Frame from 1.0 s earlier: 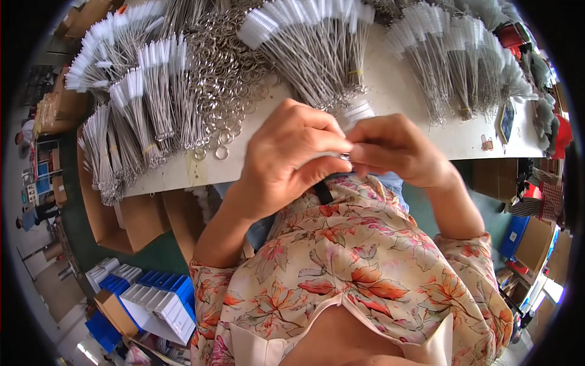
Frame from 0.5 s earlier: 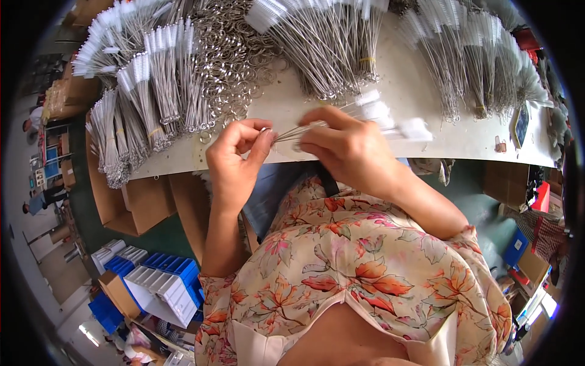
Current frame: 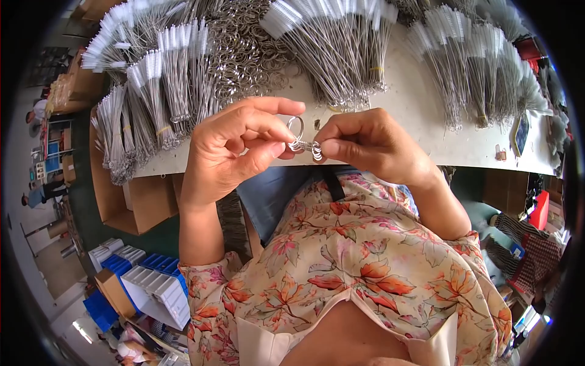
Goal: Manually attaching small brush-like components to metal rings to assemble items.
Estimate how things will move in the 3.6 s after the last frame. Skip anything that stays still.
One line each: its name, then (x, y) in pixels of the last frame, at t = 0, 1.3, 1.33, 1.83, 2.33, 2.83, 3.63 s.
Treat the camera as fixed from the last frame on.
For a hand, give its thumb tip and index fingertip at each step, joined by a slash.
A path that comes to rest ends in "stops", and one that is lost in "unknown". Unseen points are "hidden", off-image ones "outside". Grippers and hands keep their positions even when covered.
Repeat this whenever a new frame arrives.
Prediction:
silver metal ring: (294, 129) (291, 114) (291, 115) (290, 119) (286, 107) (267, 115) (212, 134)
bunch of wire brushes with white bristles: (318, 149) (309, 130) (309, 130) (304, 132) (302, 131) (290, 127) (219, 160)
left hand: (277, 143)/(284, 133) (283, 116)/(273, 84) (283, 117)/(273, 86) (287, 127)/(275, 97) (282, 117)/(274, 86) (259, 103)/(272, 88) (175, 137)/(203, 123)
right hand: (324, 148)/(318, 153) (311, 116)/(306, 111) (312, 118)/(308, 112) (309, 122)/(308, 111) (306, 124)/(305, 116) (293, 118)/(293, 111) (243, 155)/(243, 145)

